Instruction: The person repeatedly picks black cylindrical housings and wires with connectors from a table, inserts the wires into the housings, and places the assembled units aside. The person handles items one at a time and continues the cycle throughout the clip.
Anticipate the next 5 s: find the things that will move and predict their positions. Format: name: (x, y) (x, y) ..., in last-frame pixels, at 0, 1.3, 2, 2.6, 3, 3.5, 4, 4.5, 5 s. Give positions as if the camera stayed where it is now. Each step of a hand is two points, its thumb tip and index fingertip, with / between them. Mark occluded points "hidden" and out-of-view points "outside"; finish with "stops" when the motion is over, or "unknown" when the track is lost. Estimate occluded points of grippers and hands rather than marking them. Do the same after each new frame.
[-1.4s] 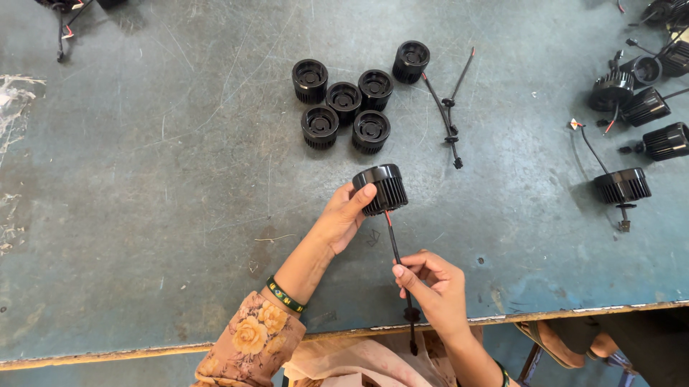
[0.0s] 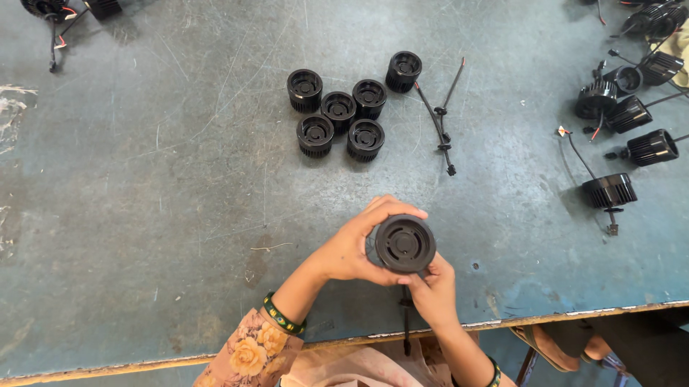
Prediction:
black finned housing: (403, 244) (406, 243) (406, 236) (384, 220) (379, 221) (394, 226) (393, 233) (404, 240) (405, 256)
black wire with connector: (406, 306) (415, 312) (410, 305) (407, 283) (398, 285) (397, 287) (395, 293) (376, 300) (370, 307)
left hand: (404, 281)/(420, 216) (406, 276)/(420, 212) (408, 272)/(414, 208) (390, 218)/(389, 199) (385, 218)/(381, 196) (413, 249)/(395, 199) (409, 258)/(398, 207) (418, 276)/(411, 219) (416, 290)/(415, 231)
right hand: (395, 270)/(401, 252) (403, 270)/(404, 256) (406, 262)/(407, 245) (400, 260)/(391, 261) (393, 257)/(384, 258) (401, 250)/(401, 234) (401, 243)/(398, 234) (417, 235)/(418, 234) (418, 270)/(412, 254)

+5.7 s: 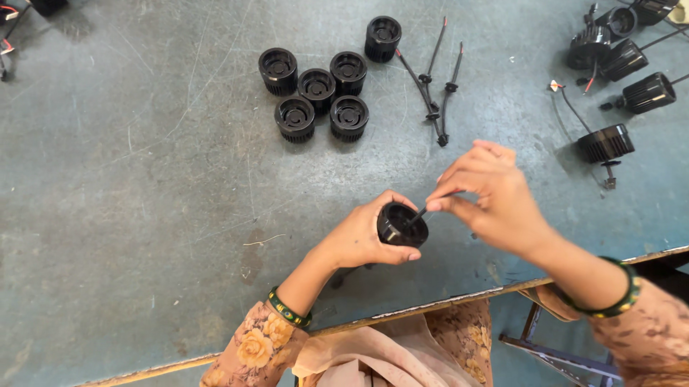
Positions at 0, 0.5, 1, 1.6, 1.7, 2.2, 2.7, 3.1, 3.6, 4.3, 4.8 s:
black finned housing: (402, 226) (395, 230) (473, 169) (565, 8) (591, 14) (583, 16) stops
black wire with connector: (418, 216) (433, 195) (509, 145) outside outside hidden hidden hidden hidden hidden hidden
black housing with wired LED chip: (605, 143) (605, 143) (605, 143) (605, 143) (605, 143) (605, 143) (464, 166) (149, 105) (24, 18) (38, 55) (38, 55)
black finned housing: (295, 118) (295, 118) (295, 118) (295, 118) (295, 118) (295, 118) (295, 118) (295, 118) (295, 118) (295, 118) (274, 119)
left hand: (414, 259)/(411, 212) (411, 254)/(408, 218) (390, 227)/(385, 185) (378, 232)/(374, 211) (378, 234)/(372, 211) (366, 224)/(363, 206) (407, 184)/(404, 158) (198, 113)/(145, 86) (53, 31)/outside (223, 56)/(189, 7) (277, 110)/(265, 101)
right hand: (437, 205)/(440, 201) (458, 173)/(465, 166) (535, 126)/(533, 127) outside outside (614, 127)/(641, 111) (451, 176)/(473, 133) (362, 223)/(362, 177) (380, 222)/(381, 202) (352, 233)/(347, 216) (358, 209)/(353, 206)

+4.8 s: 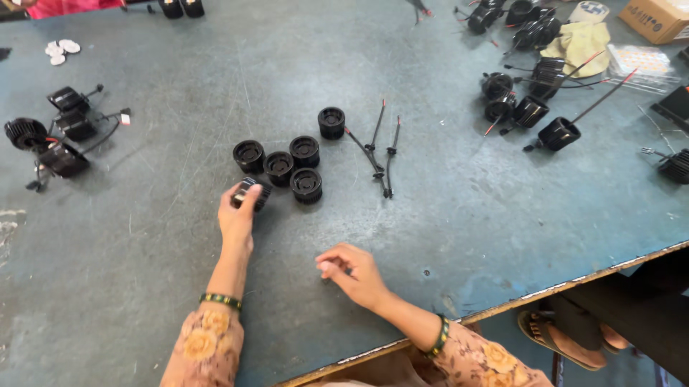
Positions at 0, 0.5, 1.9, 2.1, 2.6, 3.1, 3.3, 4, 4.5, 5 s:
black finned housing: (251, 195) (296, 213) (301, 211) (305, 215) (310, 218) (311, 217) (311, 217) (315, 220) (328, 233) (335, 247)
black wire with connector: (391, 154) (391, 154) (364, 283) (365, 285) (366, 282) (366, 256) (362, 259) (362, 254) (390, 260) (400, 256)
left hand: (256, 187)/(248, 181) (279, 204)/(310, 211) (287, 201)/(320, 207) (298, 204)/(323, 208) (306, 207)/(328, 210) (312, 210)/(325, 211) (311, 211)/(322, 210) (322, 219)/(323, 206) (354, 256)/(331, 212) (366, 269)/(336, 225)
right hand: (328, 264)/(325, 261) (410, 147)/(414, 153) (343, 258)/(340, 253) (341, 259)/(339, 255) (342, 256)/(341, 252) (348, 251)/(350, 247) (344, 256)/(346, 252) (348, 251)/(351, 245) (371, 250)/(372, 249) (384, 243)/(382, 238)

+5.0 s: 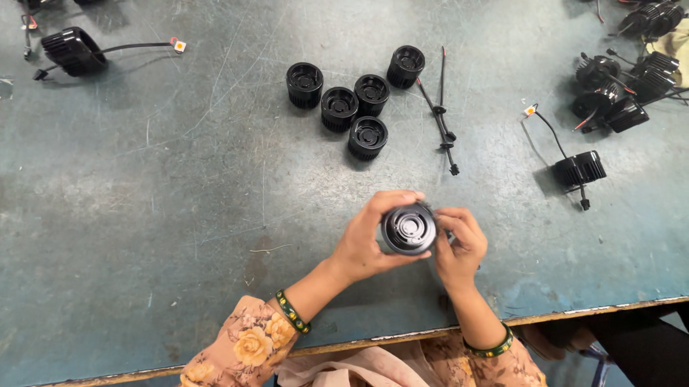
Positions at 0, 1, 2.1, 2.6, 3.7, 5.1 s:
black finned housing: (409, 228) (408, 219) (368, 216) (398, 226) (418, 259) (408, 257)
black wire with connector: (449, 242) (442, 249) (392, 265) (388, 286) (447, 258) (432, 225)
left hand: (423, 253)/(407, 199) (425, 250)/(403, 192) (361, 200)/(369, 190) (424, 250)/(391, 191) (435, 293)/(426, 235) (428, 261)/(418, 244)
right hand: (434, 223)/(434, 218) (425, 243)/(422, 245) (380, 244)/(381, 249) (433, 243)/(433, 228) (459, 251)/(466, 253) (439, 204)/(435, 209)

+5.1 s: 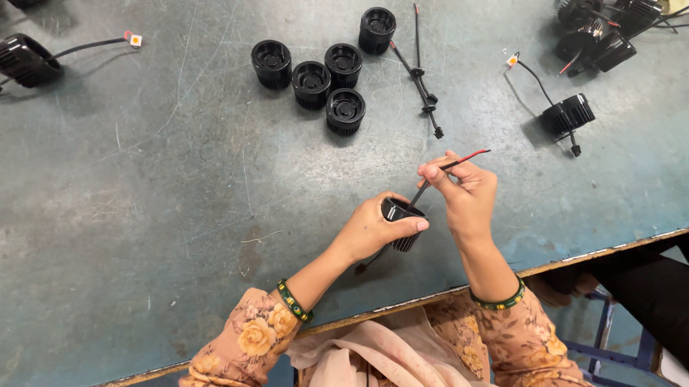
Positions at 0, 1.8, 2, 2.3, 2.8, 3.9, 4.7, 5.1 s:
black finned housing: (403, 224) (17, 29) (143, 33) (417, 210) (634, 125) hidden hidden hidden
black wire with connector: (422, 189) (68, 60) (159, 76) (466, 173) (684, 93) hidden hidden hidden
black housing with wired LED chip: (567, 115) (567, 115) (567, 115) (567, 115) (567, 115) (394, 164) outside outside
left hand: (422, 225)/(411, 210) (56, 32)/outside (146, 39)/(136, 26) (409, 213)/(412, 178) (362, 212)/(367, 203) (391, 182)/(383, 142) (77, 28)/outside (64, 4)/outside

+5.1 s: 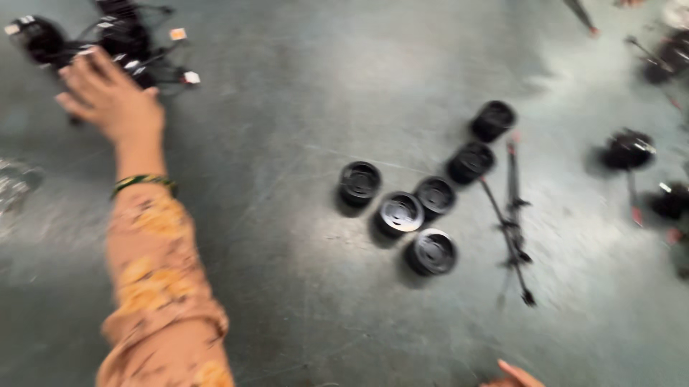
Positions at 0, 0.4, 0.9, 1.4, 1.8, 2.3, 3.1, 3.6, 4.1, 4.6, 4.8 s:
black finned housing: (470, 162) (470, 162) (466, 165) (456, 230) (446, 291) (442, 283) (415, 273) (460, 326) (476, 345) stops
black finned housing: (493, 120) (493, 120) (492, 138) (472, 190) (484, 258) stops
black wire with connector: (506, 234) (506, 234) (506, 234) (506, 234) (506, 234) (498, 294) (487, 284) outside outside outside outside
left hand: (159, 82)/(83, 37) (271, 104)/(244, 62) (500, 172)/(502, 127) (473, 218)/(458, 184) (456, 290)/(445, 243) (455, 305)/(433, 250) (393, 256)/(427, 267) (462, 348)/(456, 291) outside/(518, 380) outside outside/(516, 382)

